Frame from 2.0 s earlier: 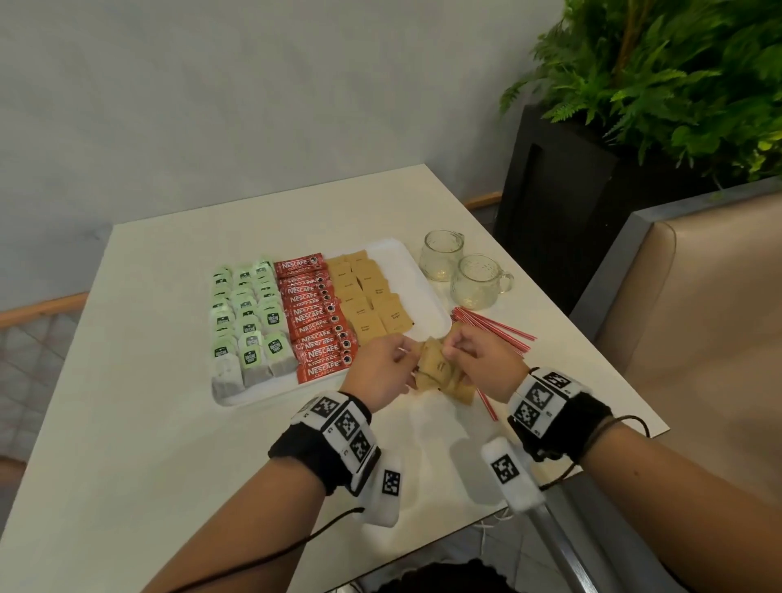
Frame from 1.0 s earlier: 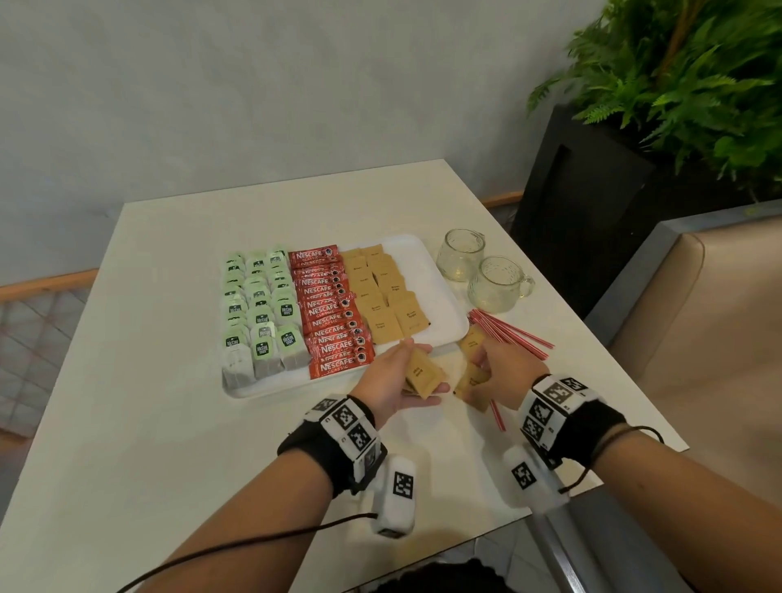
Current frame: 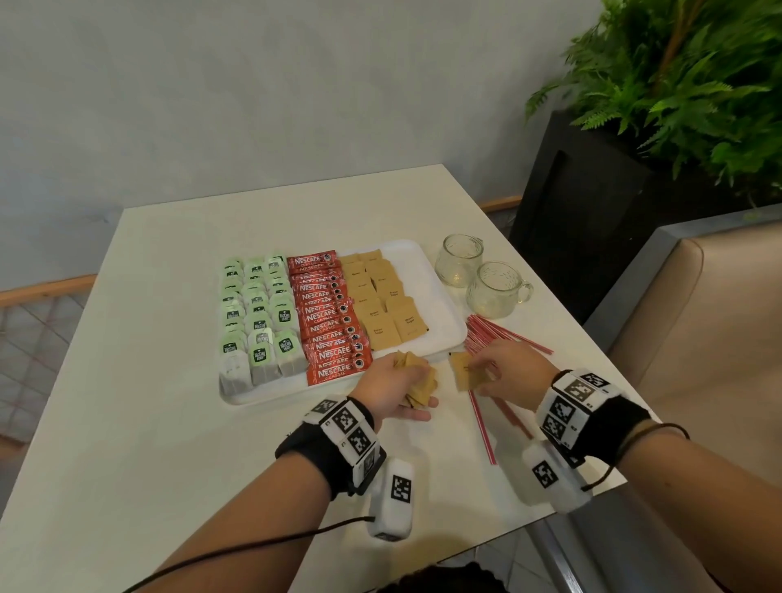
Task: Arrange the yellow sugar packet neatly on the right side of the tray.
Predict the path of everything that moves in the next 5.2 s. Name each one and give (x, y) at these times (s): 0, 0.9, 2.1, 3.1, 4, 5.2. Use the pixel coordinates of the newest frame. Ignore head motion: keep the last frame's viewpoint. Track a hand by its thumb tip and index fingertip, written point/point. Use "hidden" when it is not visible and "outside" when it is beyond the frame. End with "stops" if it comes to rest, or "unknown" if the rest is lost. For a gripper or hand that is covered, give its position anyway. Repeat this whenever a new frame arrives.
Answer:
stack of yellow sugar packets: (418, 378) (413, 377) (397, 330) (318, 311) (329, 315) (329, 302)
yellow sugar packet: (464, 370) (463, 376) (434, 337) (384, 335) stops
left hand: (430, 366)/(428, 367) (425, 388)/(424, 376) (419, 345)/(409, 329) (321, 314)/(327, 309) (333, 316)/(339, 308) (356, 305)/(353, 301)
right hand: (477, 388)/(468, 364) (457, 398)/(466, 366) (436, 326)/(434, 328) (394, 333)/(404, 340) (426, 316)/(440, 323) (380, 297)/(383, 293)

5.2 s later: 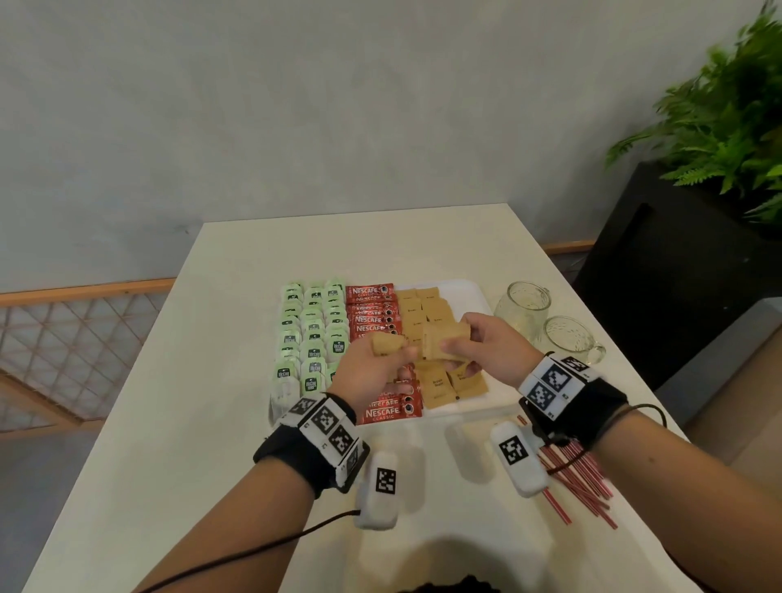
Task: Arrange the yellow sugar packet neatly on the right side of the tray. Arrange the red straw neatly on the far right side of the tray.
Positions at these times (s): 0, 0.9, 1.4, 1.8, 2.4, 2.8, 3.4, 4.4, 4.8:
stack of yellow sugar packets: (390, 345) (405, 348) (399, 350) (432, 357) (440, 390) (457, 392) (434, 381) stops
yellow sugar packet: (445, 340) (476, 377) (474, 389) (477, 392) (477, 391) (477, 391) hidden (469, 379) (469, 379)
bundle of red straws: (579, 471) (579, 471) (579, 471) (579, 471) (579, 471) (579, 471) (571, 432) (552, 461) (538, 448)
bundle of red straws: hidden hidden hidden hidden hidden hidden (559, 462) (548, 469) (533, 462)
left hand: (416, 349)/(413, 344) (409, 329)/(421, 333) (392, 328)/(404, 335) (423, 334)/(424, 341) (434, 376)/(434, 355) (447, 389)/(444, 368) (518, 467)/(527, 439) (532, 460)/(520, 436) (514, 442)/(493, 432)
right hand: (441, 344)/(445, 340) (486, 372)/(486, 369) (478, 392)/(487, 374) (451, 344)/(456, 355) (448, 393)/(464, 393) (475, 385)/(488, 371) (571, 409)/(576, 395) (550, 481)/(550, 436) (540, 460)/(535, 440)

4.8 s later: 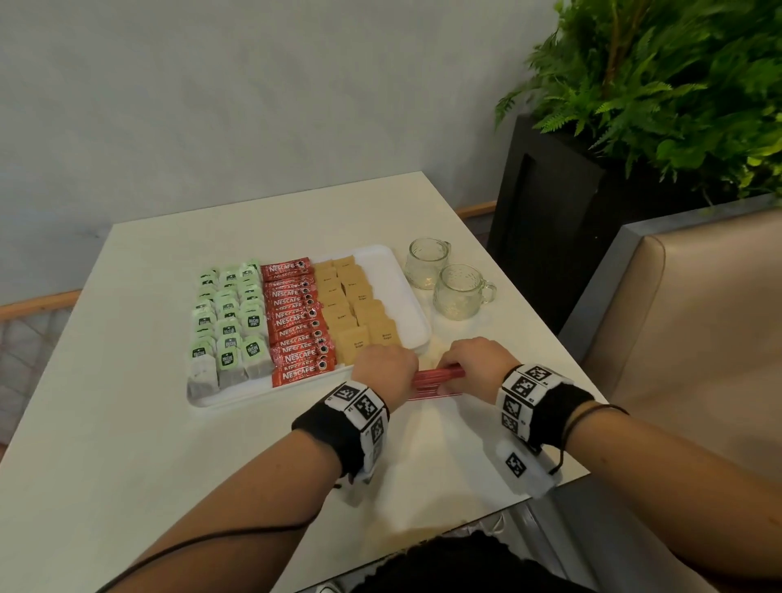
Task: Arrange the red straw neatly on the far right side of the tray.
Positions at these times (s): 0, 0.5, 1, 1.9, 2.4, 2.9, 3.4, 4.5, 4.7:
bundle of red straws: (434, 378) (404, 368) (382, 345) (324, 260) (350, 286) (366, 299) (372, 298) (386, 294) (394, 305)
bundle of red straws: (430, 390) (404, 388) stops
left hand: (418, 378)/(401, 374) (387, 367)/(380, 365) (366, 353)/(372, 343) (355, 255)/(361, 264) (385, 294)/(377, 309) (401, 310)/(379, 329) (392, 314)/(382, 325) (387, 279)/(391, 291) (415, 332)/(399, 343)
right hand: (438, 388)/(436, 374) (409, 375)/(405, 361) (392, 356)/(398, 350) (341, 317)/(347, 215) (375, 232)/(384, 223) (385, 239)/(365, 248) (381, 257)/(382, 296) (409, 265)/(425, 292) (403, 276)/(425, 295)

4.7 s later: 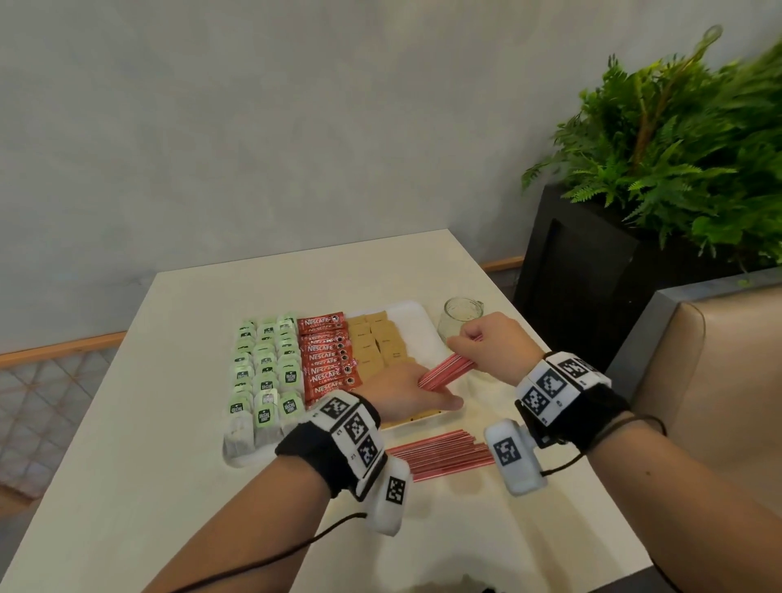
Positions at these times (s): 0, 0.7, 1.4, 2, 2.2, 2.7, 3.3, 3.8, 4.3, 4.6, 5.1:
bundle of red straws: (445, 373) (443, 358) (410, 346) (430, 352) (422, 357) (416, 340) (415, 306) (407, 326) (407, 334) stops
left hand: (463, 400)/(443, 409) (464, 382)/(442, 395) (434, 330)/(424, 346) (452, 369)/(429, 376) (449, 366)/(427, 374) (439, 358)/(436, 361) (429, 313)/(417, 320) (417, 343)/(403, 329) (407, 352)/(398, 328) (409, 356)/(394, 322) (413, 357)/(393, 322)
right hand: (448, 340)/(470, 360) (470, 289)/(449, 288) (410, 399)/(442, 276) (436, 316)/(423, 297) (431, 322)/(414, 304) (414, 334)/(409, 350) (408, 294)/(421, 303) (402, 320)/(408, 322) (417, 315)/(423, 311) (406, 330)/(397, 323) (406, 376)/(409, 341)

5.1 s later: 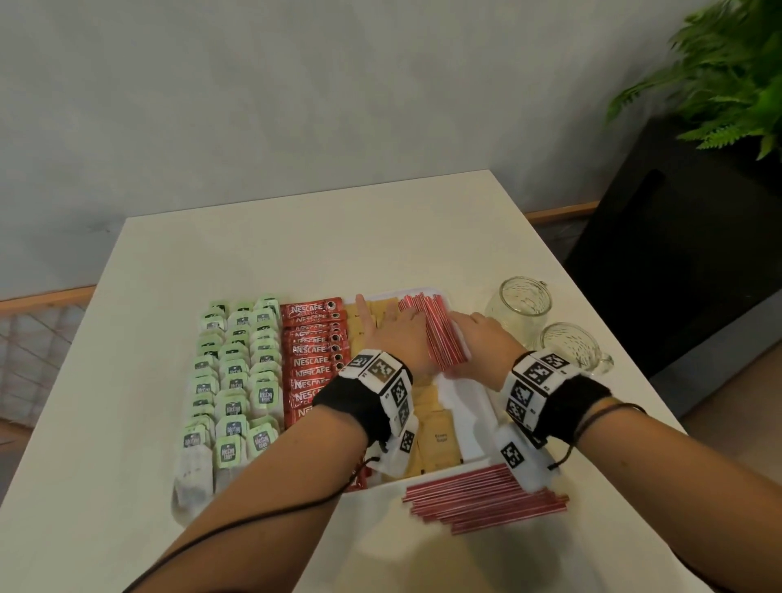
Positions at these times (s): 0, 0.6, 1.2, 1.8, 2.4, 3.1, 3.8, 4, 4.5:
bundle of red straws: (484, 499) (484, 499) (484, 499) (484, 499) (484, 499) (484, 499) (506, 511) (509, 514) (508, 502)
left hand: (451, 358)/(425, 305) (444, 369)/(425, 306) (443, 368)/(423, 299) (439, 363)/(423, 300) (447, 352)/(425, 299) (444, 464)/(462, 474) (482, 527)/(463, 507) (477, 498)/(477, 488) (483, 522)/(477, 493)
right hand: (439, 378)/(443, 329) (455, 384)/(462, 328) (451, 366)/(460, 320) (450, 359)/(453, 317) (444, 347)/(440, 290) (519, 478)/(501, 455) (512, 543)/(499, 489) (513, 530)/(507, 499) (507, 530)/(513, 505)

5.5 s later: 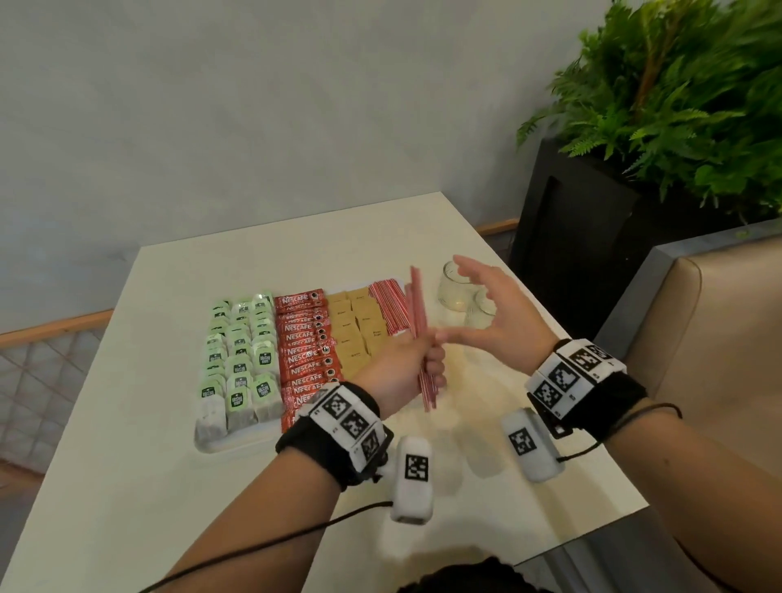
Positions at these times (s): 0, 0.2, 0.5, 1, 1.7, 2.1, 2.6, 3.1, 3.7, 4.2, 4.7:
bundle of red straws: (422, 339) (394, 332) (394, 338) (394, 322) (418, 338) (427, 341) (430, 325) (430, 326) (429, 318) (400, 344) (396, 336)
left hand: (436, 331)/(440, 342) (396, 311)/(406, 319) (402, 318)/(415, 325) (413, 322)/(417, 334) (433, 346)/(433, 363) (440, 362)/(424, 364) (389, 331)/(397, 336) (448, 327)/(427, 324) (448, 338)/(432, 358) (419, 308)/(410, 323) (411, 301)/(398, 315)
right hand: (435, 334)/(452, 259) (414, 391)/(408, 299) (400, 390)/(402, 294) (404, 376)/(418, 287) (426, 275)/(409, 283) (430, 306)/(443, 346) (463, 295)/(470, 328) (446, 293)/(471, 317) (450, 254)/(421, 259) (406, 321)/(429, 244) (388, 366)/(400, 258)

